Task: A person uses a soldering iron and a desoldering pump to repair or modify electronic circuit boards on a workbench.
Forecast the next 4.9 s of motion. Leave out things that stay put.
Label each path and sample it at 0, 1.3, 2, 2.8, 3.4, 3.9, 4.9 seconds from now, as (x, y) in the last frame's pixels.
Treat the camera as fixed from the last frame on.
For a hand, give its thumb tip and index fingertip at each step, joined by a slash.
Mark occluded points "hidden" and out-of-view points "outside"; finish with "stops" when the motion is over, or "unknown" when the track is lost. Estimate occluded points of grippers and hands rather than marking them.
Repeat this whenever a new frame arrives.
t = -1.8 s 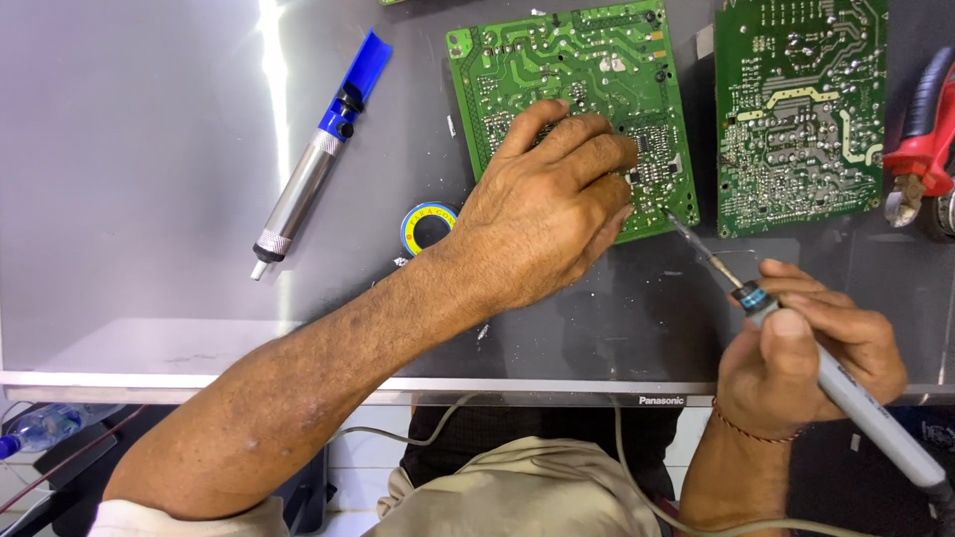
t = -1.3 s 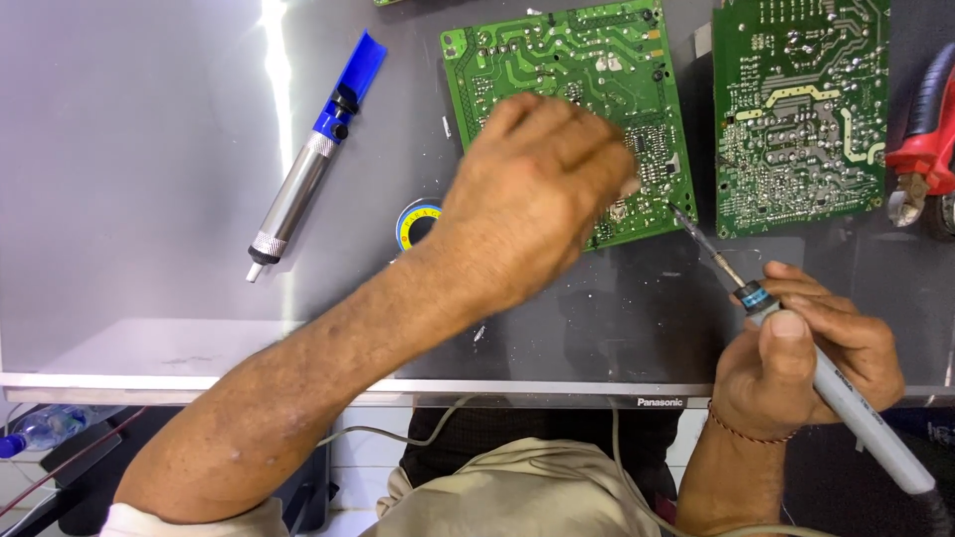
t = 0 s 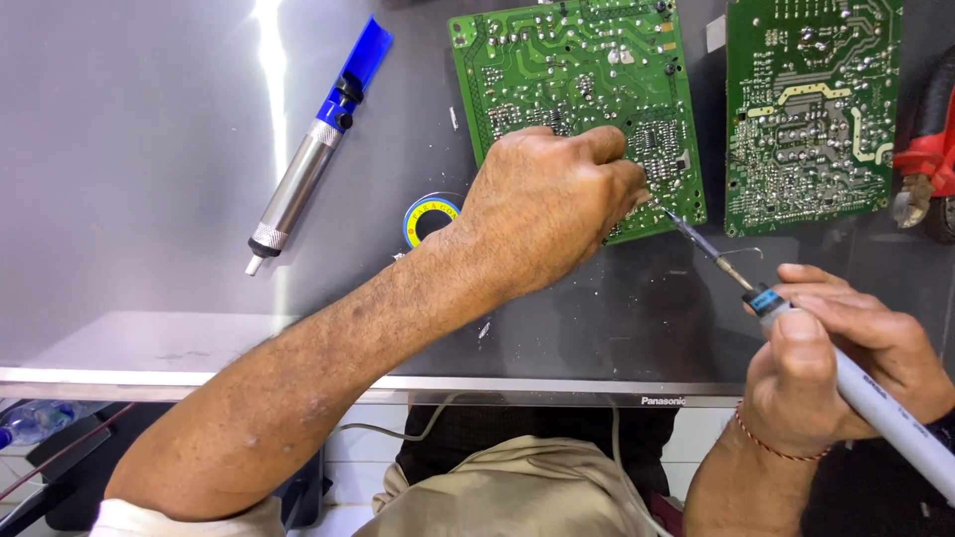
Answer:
gray-handled soldering iron: (785, 322) (765, 312) stops
left hand: (638, 184)/(607, 202) (616, 184)/(601, 205) (597, 177)/(599, 201) (615, 180)/(599, 200) (612, 172)/(600, 191) (617, 169)/(595, 191) (629, 170)/(599, 189)
right hand: (790, 314)/(800, 308) (772, 305)/(793, 302) (768, 302)/(795, 305) (772, 298)/(798, 304) (767, 300)/(792, 304) stops

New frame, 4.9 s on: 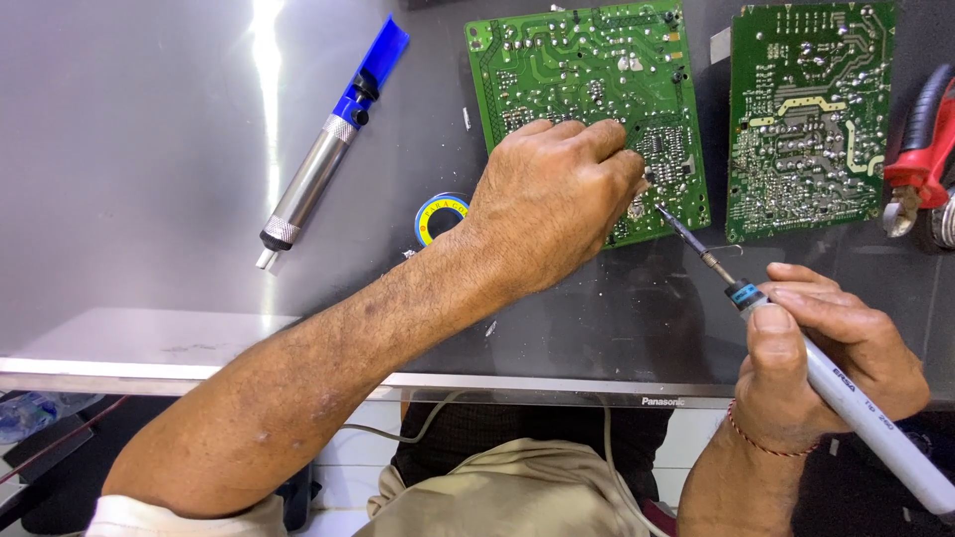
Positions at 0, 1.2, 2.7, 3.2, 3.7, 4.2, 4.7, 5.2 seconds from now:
gray-handled soldering iron: (762, 315) (777, 340) (762, 337) stops
thin solder wire: (651, 189) hidden hidden (678, 216) stops
left hand: (638, 173)/(607, 191) (642, 177)/(614, 185) (661, 195)/(636, 201) (660, 176)/(630, 216) (667, 183)/(635, 215) stops
right hand: (769, 306)/(790, 307) (784, 337)/(798, 339) (772, 338)/(786, 338) stops

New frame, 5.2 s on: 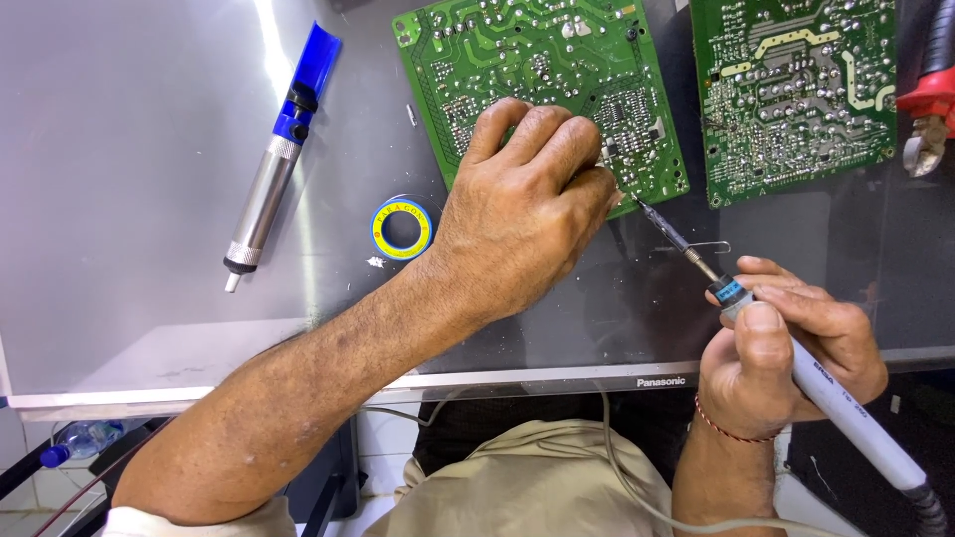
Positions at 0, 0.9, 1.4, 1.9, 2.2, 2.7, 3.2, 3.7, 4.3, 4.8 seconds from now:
gray-handled soldering iron: (749, 312) (747, 310) (747, 309) (746, 305) (756, 300) (779, 289) (732, 303) (736, 306) (739, 284) (725, 291)
left hand: (612, 162)/(582, 193) (600, 168)/(574, 193) (599, 162)/(568, 186) (598, 163)/(571, 185) (588, 165)/(573, 165) (569, 143)/(548, 139) (571, 151)/(552, 149) (551, 152)/(550, 149) (549, 118)/(531, 108) (532, 98)/(518, 87)
right hand: (755, 307)/(774, 305) (755, 307)/(776, 310) (759, 302)/(773, 306) (756, 303)/(778, 301) (760, 298)/(784, 292) (791, 287)/(812, 288) (736, 300)/(756, 297) (744, 304)/(770, 303) (747, 286)/(770, 279) (732, 289)/(754, 283)

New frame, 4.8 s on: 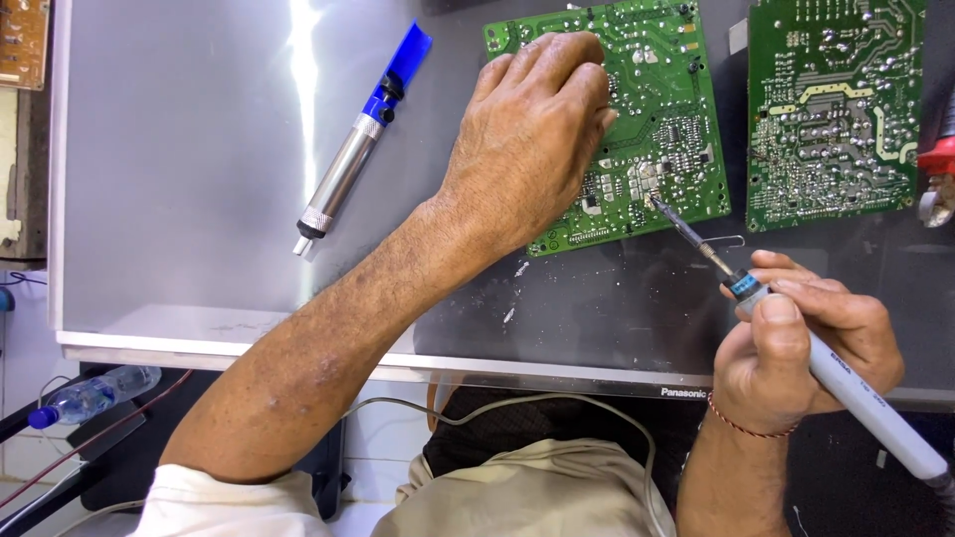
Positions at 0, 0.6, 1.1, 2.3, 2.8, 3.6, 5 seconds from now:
gray-handled soldering iron: (764, 304) (777, 251) (755, 248) stops
left hand: (607, 110)/(595, 99) (612, 138)/(603, 133) (615, 142)/(606, 141) stops
right hand: (772, 302)/(790, 299) (790, 233)/(800, 234) (761, 234)/(784, 240) (750, 238)/(777, 244) (756, 237)/(781, 245) stops

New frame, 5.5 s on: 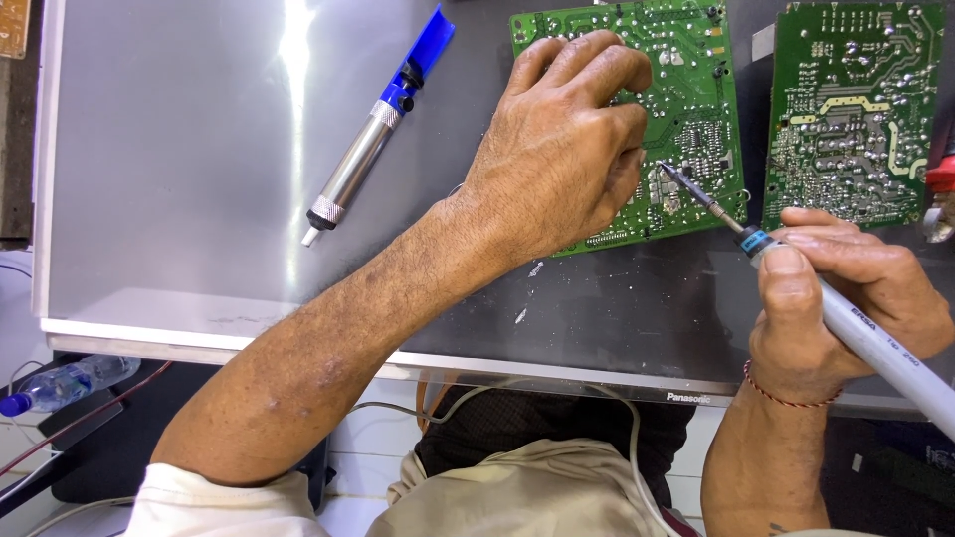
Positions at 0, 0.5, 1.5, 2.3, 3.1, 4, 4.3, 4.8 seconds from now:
gray-handled soldering iron: (777, 260) (778, 260) (766, 266) (833, 271) (828, 360) (801, 341) (807, 320) (789, 236)
left hand: (641, 152)/(628, 145) (639, 154)/(628, 147) (639, 136)/(627, 129) (642, 106)/(627, 91) (657, 83)/(608, 88) (592, 0)/(581, 15) outside (560, 135)/(548, 154)
right hand: (785, 249)/(804, 255) (783, 247)/(804, 255) (772, 256)/(797, 267) (853, 268)/(855, 274) (838, 361)/(823, 351) (815, 336)/(810, 319) (817, 344)/(826, 303) (811, 249)/(799, 211)

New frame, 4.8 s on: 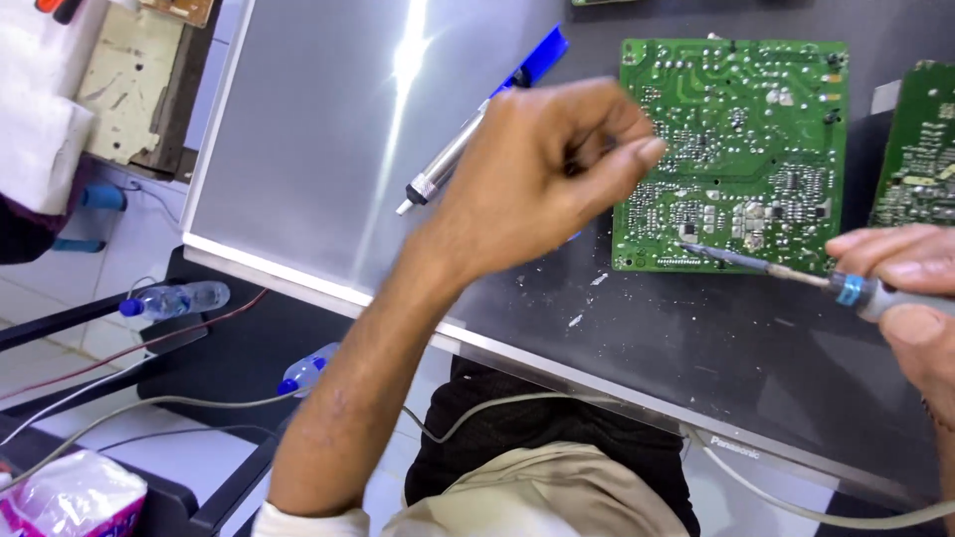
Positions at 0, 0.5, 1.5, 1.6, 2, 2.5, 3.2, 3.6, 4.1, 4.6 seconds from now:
gray-handled soldering iron: (877, 298) (860, 225) (945, 204) (944, 204) (941, 202) (904, 209) (942, 191) outside outside outside
square green circuit board: (730, 155) (730, 155) (730, 155) (730, 155) (730, 155) (730, 155) (730, 155) (730, 155) (734, 161) (752, 166)
thin solder wire: (652, 137) (508, 206) (556, 137) (566, 94) (534, 91) (501, 89) (509, 263) stops
left hand: (650, 151)/(635, 167) (538, 208)/(540, 206) (570, 163)/(583, 164) (598, 123)/(600, 110) outside/(724, 55) (504, 67)/(522, 61) (466, 397)/(517, 290) (470, 100)/(478, 21) (747, 106)/(743, 32) (778, 90)/(754, 58)
right hand: (901, 316)/(894, 273) (867, 228)/(888, 204) (947, 240)/(926, 244) unknown

